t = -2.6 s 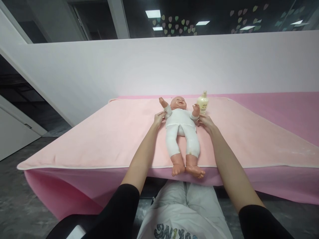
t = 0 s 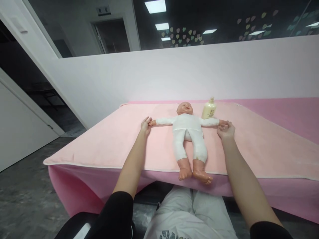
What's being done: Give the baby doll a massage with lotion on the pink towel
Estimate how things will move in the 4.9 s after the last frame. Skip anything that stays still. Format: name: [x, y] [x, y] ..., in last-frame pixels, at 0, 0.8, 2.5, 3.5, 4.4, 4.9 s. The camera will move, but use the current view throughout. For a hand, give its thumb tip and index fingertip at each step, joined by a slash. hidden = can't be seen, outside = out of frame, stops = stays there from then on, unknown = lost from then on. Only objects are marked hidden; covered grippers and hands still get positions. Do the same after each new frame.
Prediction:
left hand: [152, 120]/[149, 116] [152, 122]/[150, 116] [151, 119]/[149, 117] [158, 125]/[158, 120] [166, 128]/[170, 123] [165, 128]/[170, 123]
right hand: [226, 121]/[228, 123] [221, 121]/[224, 122] [231, 122]/[232, 123] [229, 120]/[228, 122] [210, 121]/[211, 120] [212, 123]/[215, 122]

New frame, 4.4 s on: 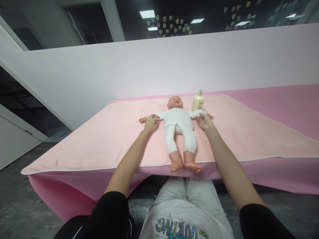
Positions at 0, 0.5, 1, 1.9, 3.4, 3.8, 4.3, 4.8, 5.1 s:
left hand: [157, 124]/[161, 118] [156, 124]/[161, 118] [156, 124]/[160, 118] [170, 132]/[173, 121] [181, 146]/[185, 140] [182, 151]/[189, 150] [184, 158]/[190, 159] [179, 153]/[179, 153] [169, 128]/[168, 121]

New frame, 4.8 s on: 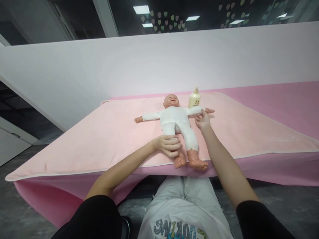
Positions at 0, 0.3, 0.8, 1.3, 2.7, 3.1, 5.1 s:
left hand: [176, 152]/[176, 152] [165, 127]/[164, 120] [166, 123]/[162, 115] [174, 141]/[174, 133] [168, 122]/[162, 112] [176, 144]/[176, 134] [172, 132]/[172, 126]
right hand: [200, 109]/[200, 110] [194, 108]/[198, 104] [186, 115]/[185, 107] [192, 110]/[194, 109] [186, 115]/[192, 107] [200, 112]/[198, 111] unknown

